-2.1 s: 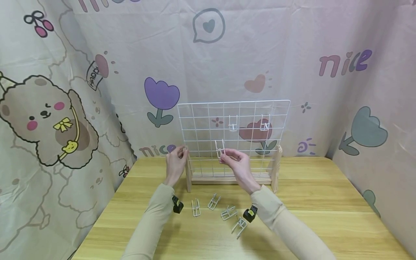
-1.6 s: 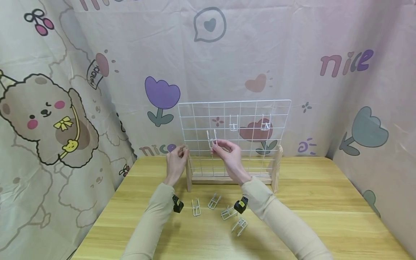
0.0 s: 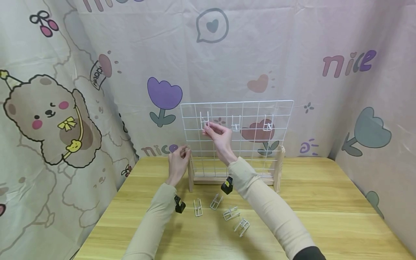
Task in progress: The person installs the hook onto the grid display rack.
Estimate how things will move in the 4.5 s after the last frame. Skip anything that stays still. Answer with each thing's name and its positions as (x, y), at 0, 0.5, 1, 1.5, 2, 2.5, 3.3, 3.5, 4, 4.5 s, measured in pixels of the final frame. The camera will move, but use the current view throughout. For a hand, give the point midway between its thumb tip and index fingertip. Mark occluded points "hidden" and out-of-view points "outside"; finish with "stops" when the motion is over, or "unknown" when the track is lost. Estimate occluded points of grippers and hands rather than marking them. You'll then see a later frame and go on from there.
right hand: (202, 125) (200, 127) (200, 129) (201, 131) (206, 138) (212, 153) (229, 187) (232, 195) (236, 210) (236, 217)

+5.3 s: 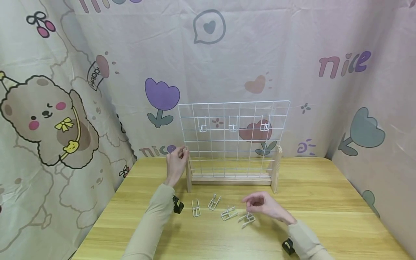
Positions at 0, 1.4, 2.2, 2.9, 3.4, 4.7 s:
white wire hook: (246, 219) (252, 212) stops
right hand: (242, 209) (250, 209) (250, 213) (251, 216) stops

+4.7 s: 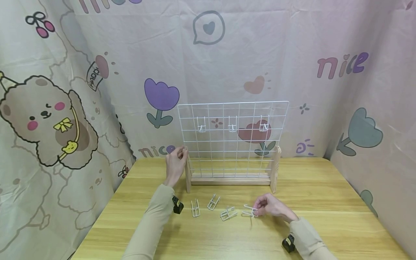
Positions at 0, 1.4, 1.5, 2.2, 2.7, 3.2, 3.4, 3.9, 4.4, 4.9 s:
white wire hook: (250, 211) (252, 193) (253, 191) (261, 181) (266, 171) (272, 160) (273, 156) (274, 149) (274, 146) (273, 146)
right hand: (252, 216) (252, 199) (253, 197) (260, 187) (267, 177) (272, 166) (273, 162) (274, 155) (274, 150) (273, 149)

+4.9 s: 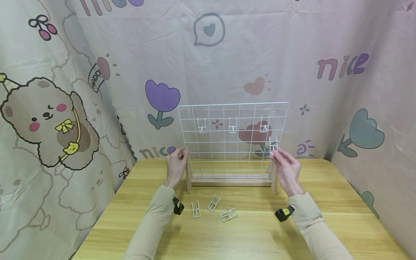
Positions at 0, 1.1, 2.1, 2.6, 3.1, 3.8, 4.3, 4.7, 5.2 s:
right hand: (274, 150) (274, 154) (270, 165) (252, 178) (238, 187) (229, 197) (226, 201) (223, 204) (222, 206)

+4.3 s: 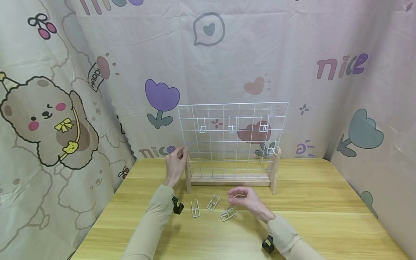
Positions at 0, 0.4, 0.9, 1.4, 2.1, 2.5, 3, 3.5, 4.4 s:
white wire hook: (228, 214) (228, 214) (228, 214) (230, 210) (234, 207) stops
right hand: (226, 200) (223, 204) (222, 205) (225, 202) (231, 198) (232, 198) (232, 204) (232, 207) (233, 211)

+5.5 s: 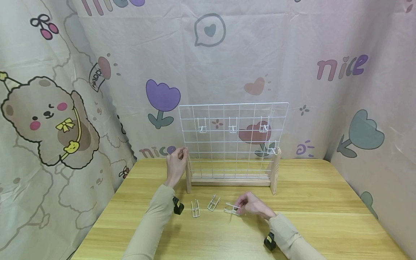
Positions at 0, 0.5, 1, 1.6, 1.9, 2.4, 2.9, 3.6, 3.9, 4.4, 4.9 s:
white wire hook: (233, 209) (232, 210) (232, 209) (232, 205) (232, 201) (233, 194) (235, 188) (239, 178) (241, 171) (243, 162) (244, 154)
right hand: (233, 213) (233, 213) (233, 213) (233, 210) (232, 207) (232, 200) (232, 194) (236, 182) (239, 176) (240, 166) (242, 158)

